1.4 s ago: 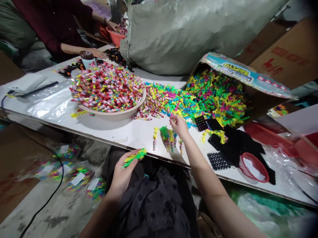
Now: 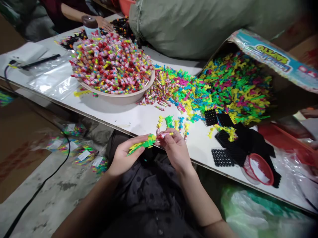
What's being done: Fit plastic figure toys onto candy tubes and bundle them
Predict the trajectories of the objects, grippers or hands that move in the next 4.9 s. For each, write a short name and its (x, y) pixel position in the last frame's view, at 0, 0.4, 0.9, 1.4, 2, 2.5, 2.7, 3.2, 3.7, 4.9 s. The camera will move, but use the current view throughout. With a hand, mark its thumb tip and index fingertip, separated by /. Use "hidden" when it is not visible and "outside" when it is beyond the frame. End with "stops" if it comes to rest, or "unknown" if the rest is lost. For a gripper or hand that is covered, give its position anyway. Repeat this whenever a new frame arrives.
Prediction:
yellow plastic figure toy: (142, 143) (148, 151) (147, 155) (161, 150) (160, 145) (173, 139) (204, 133) (189, 128) hidden (196, 130)
green plastic figure toy: (143, 145) (152, 158) (151, 162) (156, 157) (155, 153) (146, 151) (141, 152) (137, 153) (117, 152) (143, 159)
red-capped candy tube: (166, 135) (173, 143) (172, 147) (182, 146) (183, 148) (188, 147) (208, 143) (195, 132) hidden (201, 144)
red-capped candy tube: hidden hidden hidden hidden hidden hidden hidden hidden (157, 109) (166, 158)
left hand: (146, 149)/(146, 139) (156, 159)/(158, 150) (155, 165)/(157, 155) (155, 160)/(153, 148) (152, 156)/(145, 141) (145, 152)/(141, 146) (142, 152)/(139, 149) (140, 152)/(140, 148) (116, 151)/(119, 147) (142, 161)/(137, 158)
right hand: (166, 135)/(164, 133) (179, 147)/(177, 145) (172, 152)/(173, 150) (176, 149)/(177, 148) (175, 150)/(177, 150) (184, 150)/(186, 150) (202, 147)/(205, 144) (187, 131)/(186, 127) (157, 111)/(156, 109) (165, 160)/(167, 155)

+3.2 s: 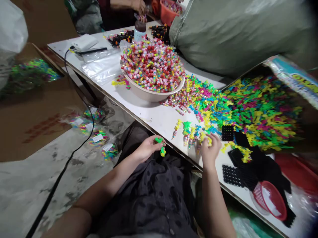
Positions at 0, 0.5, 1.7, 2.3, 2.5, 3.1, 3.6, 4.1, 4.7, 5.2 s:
yellow plastic figure toy: (204, 138) hidden (211, 141) stops
green plastic figure toy: (160, 145) (144, 140) (167, 148) (175, 151) (175, 150) (173, 147) (172, 146) (168, 149) (179, 141) (170, 119)
red-capped candy tube: (210, 142) hidden (214, 155) stops
red-capped candy tube: hidden (178, 112) (187, 154) (194, 159) (194, 159) (191, 158) (190, 159) (189, 161) (187, 160) hidden
left hand: (165, 144)/(162, 142) (143, 138)/(144, 135) (171, 151)/(166, 147) (181, 154)/(177, 151) (180, 153)/(177, 150) (186, 156)/(180, 147) (186, 156)/(180, 147) (182, 158)/(177, 150) (189, 156)/(185, 141) (172, 127)/(167, 129)
right hand: (205, 139)/(205, 135) (179, 114)/(178, 111) (189, 157)/(190, 153) (200, 163)/(199, 159) (199, 162)/(199, 159) (197, 159)/(195, 158) (194, 160)/(194, 159) (192, 163)/(193, 162) (187, 161)/(192, 163) (211, 154)/(216, 148)

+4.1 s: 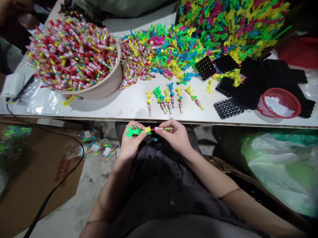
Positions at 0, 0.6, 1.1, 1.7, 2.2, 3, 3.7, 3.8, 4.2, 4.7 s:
yellow plastic figure toy: (189, 91) (189, 91) (189, 91) (167, 89) hidden hidden hidden hidden hidden hidden
green plastic figure toy: (136, 132) (140, 118) (136, 100) (142, 94) (138, 98) (133, 95) stops
red-capped candy tube: (162, 129) (161, 129) hidden hidden hidden (137, 108) stops
blue plastic figure toy: hidden hidden hidden hidden (184, 74) (174, 107) (137, 122) (140, 123) (141, 122) (144, 128)
red-capped candy tube: hidden hidden hidden hidden hidden hidden (163, 86) (169, 87) (170, 117) (173, 119)
yellow figure on candy tube: (149, 102) (149, 102) (149, 102) (148, 104) (140, 103) (140, 103) hidden hidden hidden hidden
blue figure on candy tube: (171, 95) (171, 95) (171, 95) (162, 93) (150, 94) (150, 94) hidden hidden hidden hidden
yellow figure on candy tube: (180, 100) (180, 100) (180, 100) (166, 99) (155, 101) (155, 101) hidden hidden hidden hidden
left hand: (147, 132)/(141, 128) (150, 127)/(143, 114) (139, 106)/(138, 111) (143, 98)/(135, 87) (141, 97)/(131, 87) (163, 124)/(165, 117) (135, 126)/(141, 129) (138, 126)/(142, 128) (141, 122)/(142, 120) (150, 127)/(145, 128)
right hand: (156, 131)/(161, 129) (155, 131)/(161, 130) (193, 104)/(196, 95) (166, 98)/(170, 92) (172, 87)/(173, 78) (176, 116)/(172, 112) (167, 88)/(166, 84) (170, 91)/(168, 87) (172, 114)/(171, 113) (169, 121)/(172, 116)

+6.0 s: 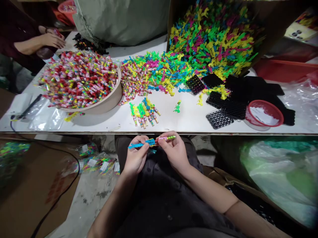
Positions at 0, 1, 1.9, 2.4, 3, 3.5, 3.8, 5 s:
blue plastic figure toy: (142, 144) (165, 103) (152, 101) stops
red-capped candy tube: (165, 139) (171, 114) (159, 111) stops
green plastic figure toy: (177, 108) (177, 108) (170, 117) (131, 141) (125, 144) (126, 140) (134, 140) (148, 138)
red-capped candy tube: hidden hidden hidden hidden (141, 92) (144, 118) (151, 125) (165, 126)
left hand: (149, 144)/(144, 145) (138, 149)/(142, 141) (137, 143)/(145, 141) (135, 141)/(138, 138) (127, 145)/(129, 145) (127, 140)/(130, 140) (134, 139)/(136, 141) (149, 137)/(150, 137)
right hand: (159, 141)/(162, 138) (169, 115)/(171, 114) (172, 123)/(173, 123) (139, 141)/(137, 140) (139, 95)/(141, 95) (135, 121)/(137, 118) (145, 123)/(146, 123) (161, 124)/(163, 124)

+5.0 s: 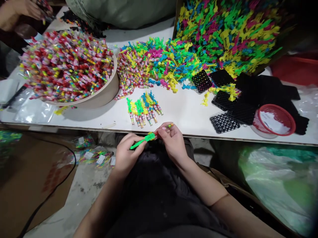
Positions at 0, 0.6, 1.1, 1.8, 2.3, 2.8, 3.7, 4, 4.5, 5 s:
green plastic figure toy: (143, 141) (146, 142) (162, 121) (157, 100) (157, 100) hidden hidden hidden hidden hidden
red-capped candy tube: (163, 129) (165, 130) (179, 117) (162, 111) stops
pink plastic figure toy: hidden hidden hidden (164, 84) (163, 88) (112, 133) (110, 141) (116, 145) (123, 149) (128, 147)
red-capped candy tube: hidden hidden hidden hidden hidden (120, 99) (131, 127) (139, 133) (152, 135) (156, 138)
left hand: (144, 141)/(146, 141) (147, 141)/(149, 142) (139, 124)/(137, 110) (128, 109)/(122, 99) (127, 112)/(127, 105) (114, 130)/(115, 129) (110, 139)/(109, 137) (121, 142)/(120, 141) (133, 146)/(130, 147) (138, 148)/(134, 148)
right hand: (159, 129)/(161, 128) (160, 130)/(162, 129) (176, 114)/(176, 115) (168, 92)/(169, 87) (167, 93)/(168, 96) (115, 99)/(116, 99) (117, 133)/(120, 129) (128, 136)/(129, 133) (143, 139)/(143, 137) (146, 144)/(147, 141)

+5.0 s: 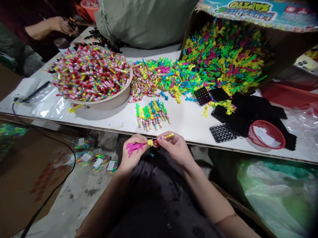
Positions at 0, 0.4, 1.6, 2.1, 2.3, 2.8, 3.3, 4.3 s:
pink plastic figure toy: (136, 147) (137, 145) (169, 113) stops
red-capped candy tube: (164, 138) (163, 138) (173, 124) stops
yellow plastic figure toy: hidden hidden hidden hidden hidden (176, 96) (179, 98) (155, 149)
left hand: (149, 145)/(145, 144) (149, 143)/(146, 143) (136, 140)/(138, 135) unknown
right hand: (159, 140)/(158, 138) (157, 139)/(157, 137) (174, 100)/(173, 99) (177, 95)/(177, 97) (187, 97)/(185, 98) (183, 97)/(184, 99) (181, 103)/(182, 101) (185, 129)/(178, 127)

